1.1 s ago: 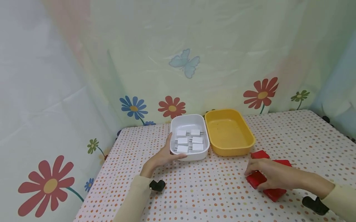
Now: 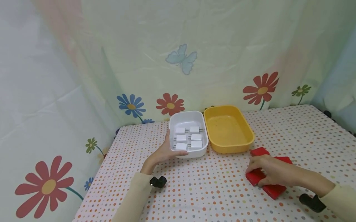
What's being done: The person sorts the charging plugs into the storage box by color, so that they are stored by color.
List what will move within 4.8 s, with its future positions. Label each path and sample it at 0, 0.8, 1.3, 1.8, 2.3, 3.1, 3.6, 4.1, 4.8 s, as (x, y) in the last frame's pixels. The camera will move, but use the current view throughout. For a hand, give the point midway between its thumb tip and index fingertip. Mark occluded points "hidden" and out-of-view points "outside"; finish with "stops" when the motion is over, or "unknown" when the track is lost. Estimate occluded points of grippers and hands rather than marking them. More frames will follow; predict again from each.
red charging plug: (255, 177) (232, 129) (220, 138) stops
red charging plug: (274, 191) (274, 191) (274, 191) (274, 191) (274, 191) (274, 191) (273, 188) (270, 182) (241, 131)
right hand: (259, 181) (236, 132) (226, 139) (224, 140) (228, 134) (277, 185) (276, 192) (272, 186) (246, 132)

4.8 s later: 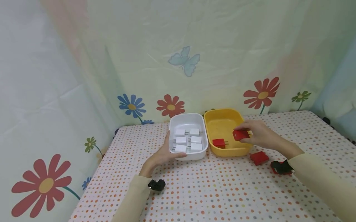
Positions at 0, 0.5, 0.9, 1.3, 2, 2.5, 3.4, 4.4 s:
red charging plug: (241, 134) (235, 141) (233, 142) (234, 142) stops
red charging plug: (281, 170) (281, 170) (281, 170) (281, 170) (281, 170) (283, 169) (274, 148) (235, 130)
right hand: (246, 136) (240, 142) (239, 145) (239, 143) (267, 144) (287, 168) (279, 151) (241, 132)

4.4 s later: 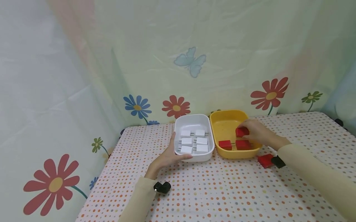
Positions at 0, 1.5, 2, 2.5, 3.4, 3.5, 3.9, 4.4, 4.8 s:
red charging plug: (266, 161) (266, 161) (267, 160) (268, 162) (262, 154) (255, 146) (233, 130) (226, 133) (224, 135)
right hand: (248, 134) (274, 144) (274, 162) (272, 165) (265, 157) (259, 149) (238, 132) (232, 134) (231, 136)

